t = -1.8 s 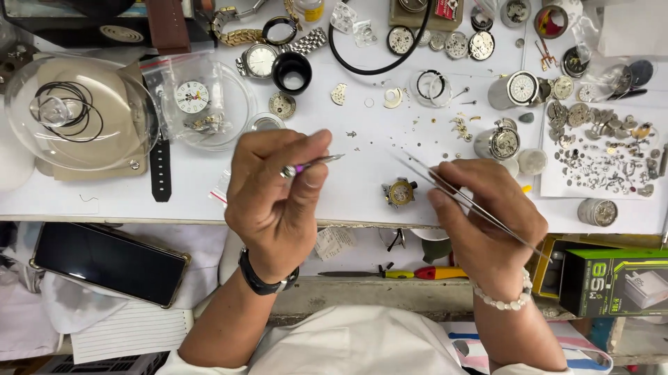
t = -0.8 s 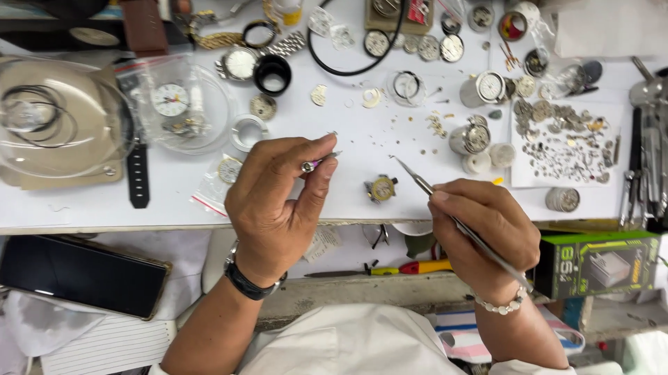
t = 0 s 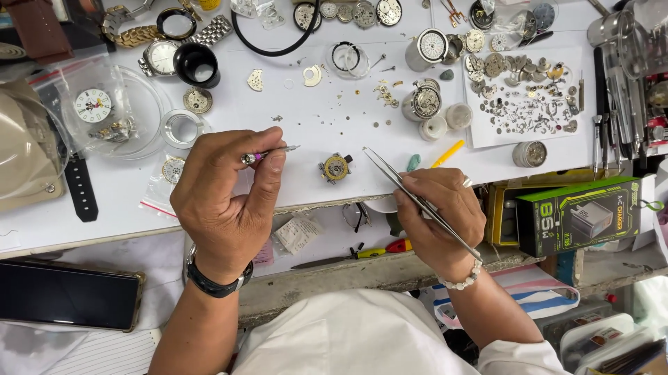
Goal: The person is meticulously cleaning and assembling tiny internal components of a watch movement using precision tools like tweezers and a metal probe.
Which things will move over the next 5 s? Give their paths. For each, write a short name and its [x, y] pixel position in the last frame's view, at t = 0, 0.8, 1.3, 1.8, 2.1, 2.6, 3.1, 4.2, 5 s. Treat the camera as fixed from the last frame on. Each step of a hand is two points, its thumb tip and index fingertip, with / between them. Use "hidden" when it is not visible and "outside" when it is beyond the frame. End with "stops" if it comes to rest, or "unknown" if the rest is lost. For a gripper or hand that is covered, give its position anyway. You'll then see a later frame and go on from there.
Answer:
metal tweezers: [424, 205] [419, 206] [428, 210] [419, 209] [423, 208] [424, 209] [418, 205] [420, 232] [398, 230]
small screwdriver with purple band: [267, 154] [271, 155] [272, 155] [272, 156] [271, 159] [275, 159] [275, 158] [271, 172] [309, 177]
left hand: [273, 149]/[271, 136] [275, 150]/[275, 140] [276, 150]/[276, 140] [276, 150]/[276, 140] [275, 158]/[278, 146] [278, 154]/[281, 145] [278, 154]/[281, 145] [268, 177]/[274, 190] [333, 179]/[310, 171]
right hand: [401, 188]/[407, 186] [397, 188]/[401, 189] [408, 191]/[414, 192] [398, 190]/[404, 191] [403, 190]/[407, 191] [402, 189]/[408, 188] [396, 187]/[403, 186] [396, 212]/[411, 210] [375, 213]/[386, 213]

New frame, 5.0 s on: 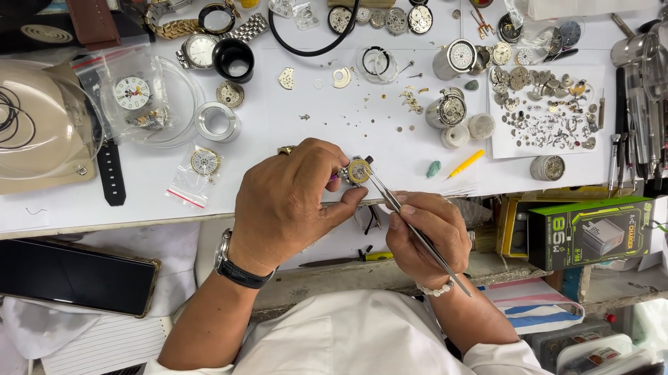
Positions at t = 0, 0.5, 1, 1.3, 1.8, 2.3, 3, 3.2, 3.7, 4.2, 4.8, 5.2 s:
metal tweezers: [419, 233] [419, 230] [422, 230] [420, 229] [420, 229] [419, 229] [418, 231] [418, 232] [426, 229] [441, 184] [412, 185] [419, 188]
small screwdriver with purple band: [336, 176] [334, 174] [335, 174] [334, 175] [335, 176] [335, 175] [335, 176] [335, 176] [333, 175] [325, 171] stops
left hand: [358, 179]/[338, 170] [362, 184]/[339, 168] [365, 186]/[339, 168] [365, 186]/[339, 168] [364, 185]/[338, 169] [364, 184]/[338, 170] [364, 184]/[338, 170] [363, 182]/[337, 170] [366, 184]/[338, 168] [352, 172]/[330, 166] [354, 170]/[324, 169] [352, 172]/[328, 163]
right hand: [396, 215]/[407, 216] [397, 214]/[409, 212] [400, 213]/[410, 213] [398, 213]/[408, 213] [397, 212]/[406, 212] [396, 212]/[405, 213] [396, 214]/[405, 214] [396, 214]/[405, 214] [401, 213]/[414, 209] [422, 170]/[427, 157] [395, 171]/[401, 167] [405, 177]/[409, 173]

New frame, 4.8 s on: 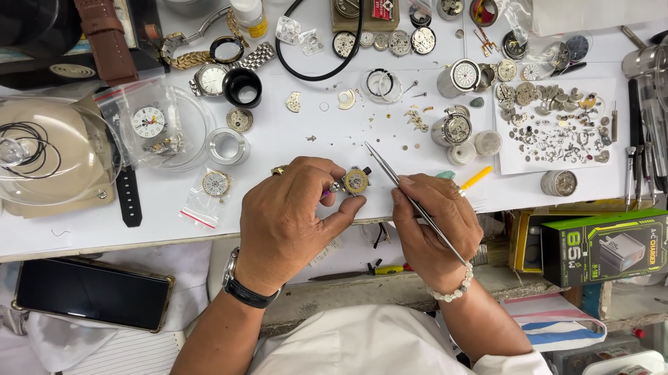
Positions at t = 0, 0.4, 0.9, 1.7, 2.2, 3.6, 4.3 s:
metal tweezers: [416, 204] [424, 206] [436, 229] [426, 223] [407, 198] [425, 238] [424, 237]
right hand: [400, 189]/[405, 186] [410, 195]/[414, 192] [418, 220]/[424, 215] [411, 207]/[418, 206] [394, 182]/[399, 177] [409, 225]/[415, 225] [406, 225]/[411, 223]

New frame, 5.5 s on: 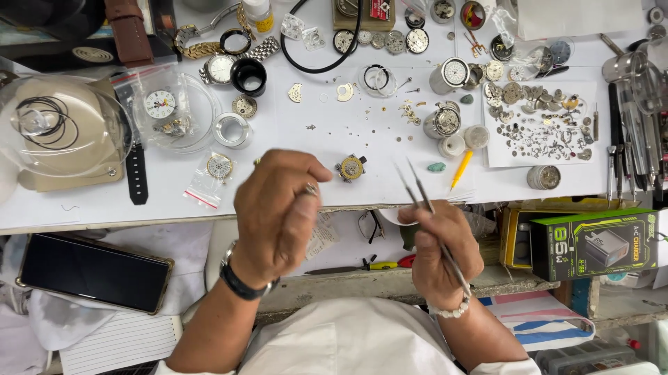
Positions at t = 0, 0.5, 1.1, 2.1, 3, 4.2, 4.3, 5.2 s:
metal tweezers: [436, 229] [417, 324] [365, 287] [276, 168] [280, 169] stops
small screwdriver with purple band: [309, 191] [394, 329] [483, 369] [388, 164] [380, 167] [377, 168] stops
left hand: [302, 196]/[313, 198] [386, 328]/[408, 305] [311, 271]/[341, 268] [323, 170]/[322, 168] [324, 173]/[321, 166] stops
right hand: [426, 238]/[421, 217] [380, 327]/[374, 304] [456, 374]/[456, 360] [384, 169]/[422, 147] [375, 166]/[398, 152] [374, 168]/[391, 158] [375, 167]/[393, 162] [370, 168]/[389, 164]

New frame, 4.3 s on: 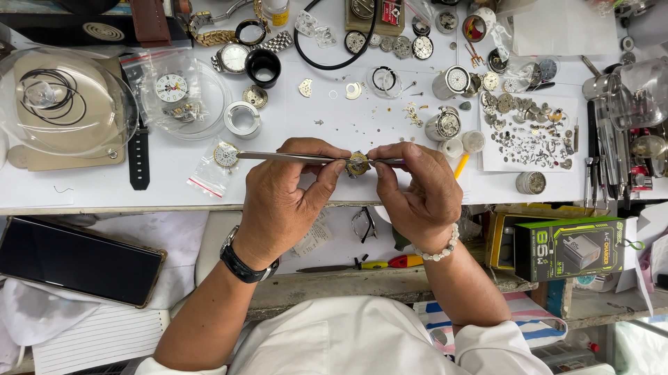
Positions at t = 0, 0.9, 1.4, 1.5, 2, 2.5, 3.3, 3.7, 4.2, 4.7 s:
left hand: [339, 164]/[337, 155] [338, 166]/[338, 156] [338, 167]/[336, 157] [337, 167]/[335, 156] [338, 166]/[335, 158] [337, 169]/[325, 165] [336, 167]/[332, 156] stops
right hand: [386, 161]/[413, 153] [382, 161]/[410, 154] [384, 163]/[410, 155] [385, 164]/[409, 155] [380, 164]/[403, 158] [379, 158]/[395, 143] [385, 158]/[411, 141] [385, 162]/[408, 147] stops

